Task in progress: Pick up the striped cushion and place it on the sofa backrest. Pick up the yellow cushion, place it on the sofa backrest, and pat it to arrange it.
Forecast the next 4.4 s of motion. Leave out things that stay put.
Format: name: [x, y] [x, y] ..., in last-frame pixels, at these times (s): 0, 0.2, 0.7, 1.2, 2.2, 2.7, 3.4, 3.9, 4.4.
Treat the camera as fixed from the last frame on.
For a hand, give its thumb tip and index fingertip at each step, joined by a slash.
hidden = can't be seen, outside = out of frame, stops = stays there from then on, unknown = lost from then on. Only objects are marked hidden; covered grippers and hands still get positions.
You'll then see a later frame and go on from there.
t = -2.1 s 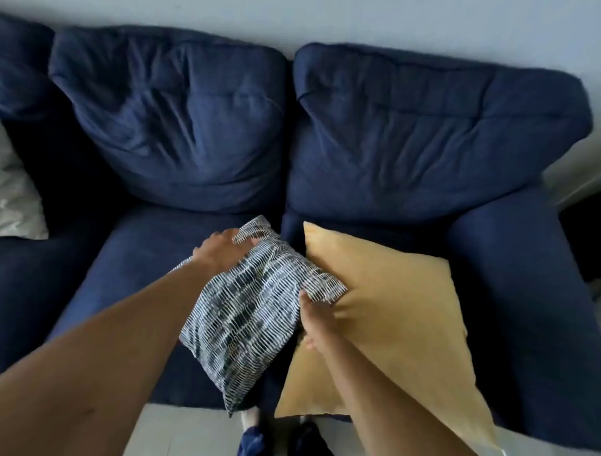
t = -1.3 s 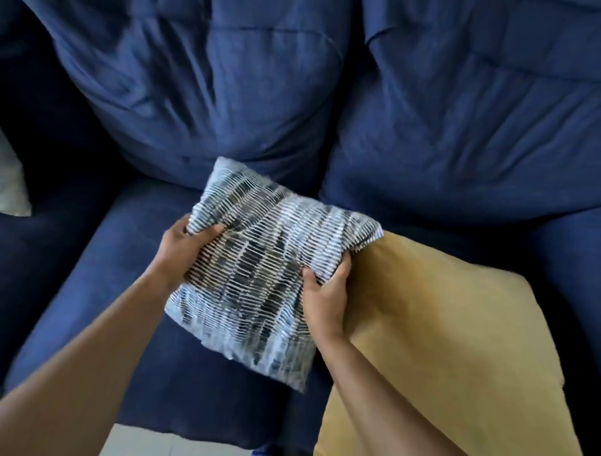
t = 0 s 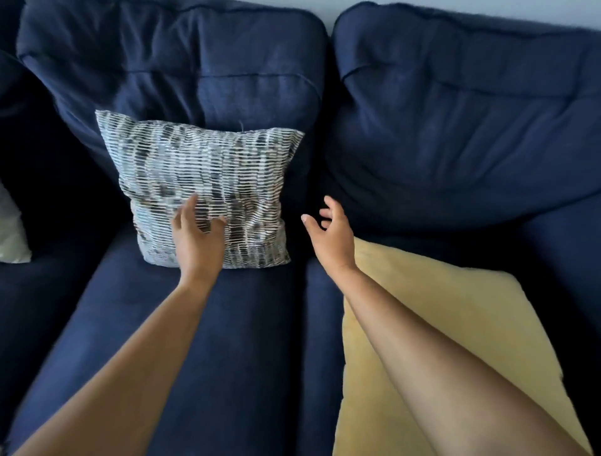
yellow cushion: [451, 353] [451, 353] [441, 369] [486, 313] [484, 196] [490, 220] [474, 218] [485, 208] [462, 210]
left hand: [219, 216]/[193, 194] [305, 247]/[289, 229] [423, 299]/[353, 279] [460, 280]/[413, 247] [417, 104]/[390, 96] [392, 106]/[398, 118] [373, 120]/[380, 130] [500, 182]/[488, 146] [474, 177]/[460, 143]
right hand: [304, 216]/[326, 198] [382, 247]/[383, 238] [535, 324]/[554, 340] [588, 290]/[576, 280] outside outside outside [509, 153]/[522, 117] [488, 168]/[496, 136]

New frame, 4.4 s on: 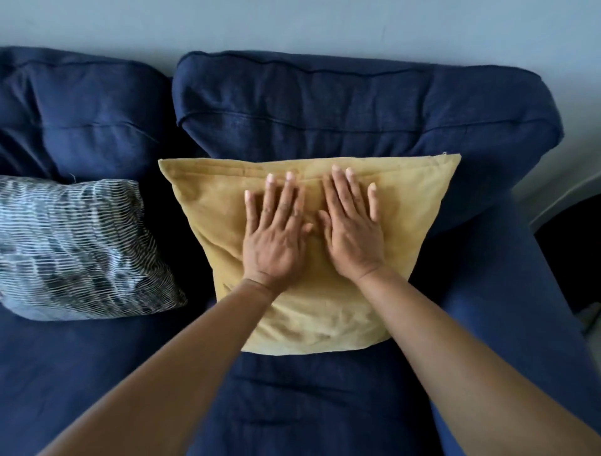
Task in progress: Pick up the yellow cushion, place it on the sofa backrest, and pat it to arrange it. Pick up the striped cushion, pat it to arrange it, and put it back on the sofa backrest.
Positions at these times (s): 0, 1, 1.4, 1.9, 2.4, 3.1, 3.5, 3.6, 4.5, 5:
black and white striped cushion: [75, 249] [75, 249] [75, 249] [75, 249] [75, 249] [75, 249] [75, 249] [75, 249] [86, 241] [90, 235]
yellow cushion: [310, 252] [311, 234] [309, 228] [309, 240] [310, 244] [313, 248] [338, 253] stops
left hand: [307, 220]/[296, 185] [275, 269]/[259, 237] [230, 273]/[208, 250] [201, 182]/[205, 182] [240, 208]/[201, 182] [225, 202]/[214, 178] [61, 213]/[65, 201] [15, 218]/[18, 209] outside [17, 200]/[20, 171]
right hand: [325, 209]/[332, 176] [361, 265]/[384, 239] [365, 284]/[391, 264] [411, 184]/[409, 189] [407, 200]/[437, 180] [401, 198]/[417, 177] [182, 200]/[181, 199] [142, 205]/[145, 208] [123, 191]/[128, 194] [56, 200]/[60, 169]

